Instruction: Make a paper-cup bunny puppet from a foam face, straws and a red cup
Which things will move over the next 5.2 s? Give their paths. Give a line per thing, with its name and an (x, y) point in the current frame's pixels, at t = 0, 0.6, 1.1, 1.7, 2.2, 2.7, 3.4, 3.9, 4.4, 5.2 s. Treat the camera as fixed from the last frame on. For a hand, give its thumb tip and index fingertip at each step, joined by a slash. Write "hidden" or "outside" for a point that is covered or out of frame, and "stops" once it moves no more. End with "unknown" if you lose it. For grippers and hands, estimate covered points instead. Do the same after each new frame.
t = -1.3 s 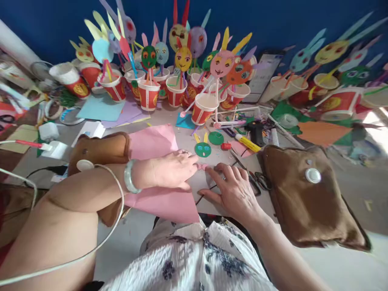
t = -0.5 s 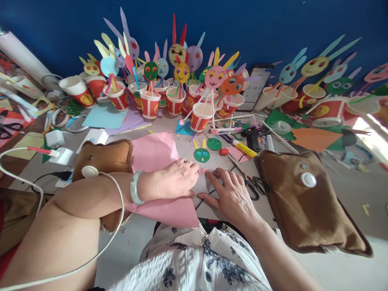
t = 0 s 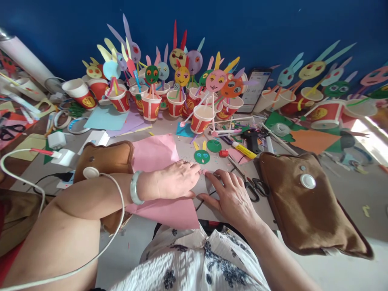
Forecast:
white marker pen: (229, 132) (229, 132) (229, 132) (229, 132) (229, 132) hidden hidden hidden (285, 122) (257, 212)
pink marker cap: (215, 133) (215, 133) (215, 133) (215, 133) (215, 133) hidden hidden hidden (263, 137) (216, 204)
left hand: (196, 193)/(198, 174) (195, 196)/(204, 175) (193, 196)/(204, 176) (193, 196)/(205, 175) (193, 198)/(203, 177) (193, 197)/(202, 177) (194, 197)/(202, 176) (193, 197)/(203, 175) (194, 197)/(204, 176) (222, 211)/(199, 204)
right hand: (200, 192)/(206, 172) (201, 193)/(205, 174) (224, 194)/(225, 180) (244, 196)/(243, 186) (254, 174)/(253, 171) (239, 132)/(240, 134) (237, 133)/(234, 130) (244, 130)/(240, 126) (265, 123)/(262, 133) (230, 207)/(226, 207)

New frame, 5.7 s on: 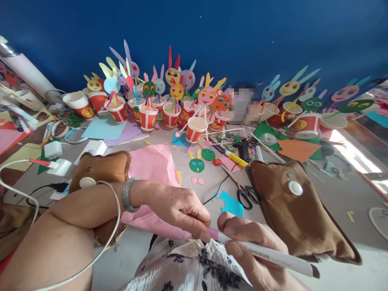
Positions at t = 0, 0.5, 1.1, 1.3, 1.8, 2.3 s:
white marker pen: (266, 254) (336, 264) (236, 196) (227, 191) (223, 189) (221, 188)
pink marker cap: (212, 234) (201, 224) hidden hidden hidden hidden
left hand: (209, 243)/(189, 236) (200, 230)/(196, 236) (175, 179)/(176, 183) (177, 187)/(189, 182) stops
right hand: (225, 237)/(223, 236) (281, 235)/(287, 229) (217, 184)/(216, 181) (212, 183)/(213, 181) (209, 183)/(211, 180) (208, 183)/(209, 179)

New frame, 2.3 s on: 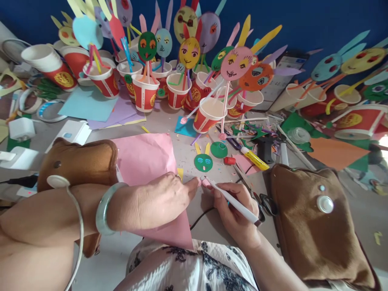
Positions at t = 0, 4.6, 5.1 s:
white marker pen: (235, 203) (227, 201) (227, 202)
right hand: (216, 190)/(218, 187) (207, 191)/(209, 191) (208, 191)/(209, 191)

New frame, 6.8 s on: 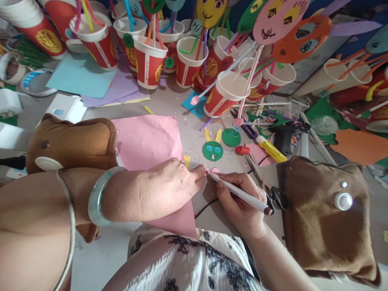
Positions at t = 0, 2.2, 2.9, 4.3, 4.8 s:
white marker pen: (241, 194) (243, 195) (242, 194) (243, 193) (254, 195)
right hand: (219, 181)/(221, 180) (221, 181)/(224, 182) (220, 181)/(223, 182) (222, 181)/(224, 182) (230, 181)/(231, 183)

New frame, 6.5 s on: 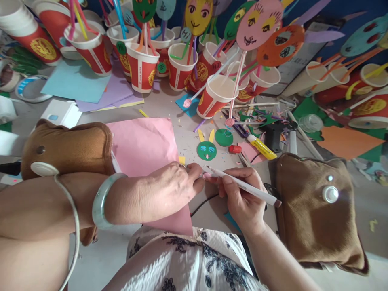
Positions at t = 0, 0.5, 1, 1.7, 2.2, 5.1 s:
white marker pen: (245, 186) (244, 195) (239, 195) (237, 194) (238, 195) (249, 196)
right hand: (224, 177)/(225, 176) (222, 182)/(224, 185) (218, 181)/(220, 184) (216, 181)/(219, 184) (216, 182)/(219, 185) (224, 181)/(227, 186)

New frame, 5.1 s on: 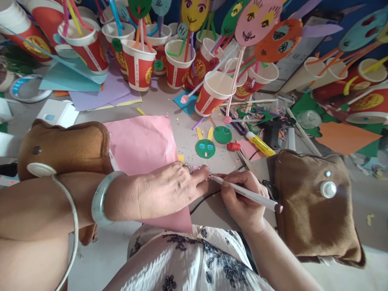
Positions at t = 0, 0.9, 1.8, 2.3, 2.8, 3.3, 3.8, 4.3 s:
white marker pen: (247, 193) (248, 180) (244, 180) (241, 180) (243, 181) stops
left hand: (188, 188)/(204, 181) (190, 179)/(209, 174) (191, 181)/(207, 175) (191, 180)/(209, 175) (190, 180)/(209, 175) (190, 180)/(211, 175) (191, 178)/(210, 174) (193, 178)/(210, 174)
right hand: (223, 179)/(225, 183) (230, 171)/(231, 176) (227, 172)/(227, 177) (225, 173)/(226, 178) (226, 174)/(227, 179) (226, 172)/(227, 178) stops

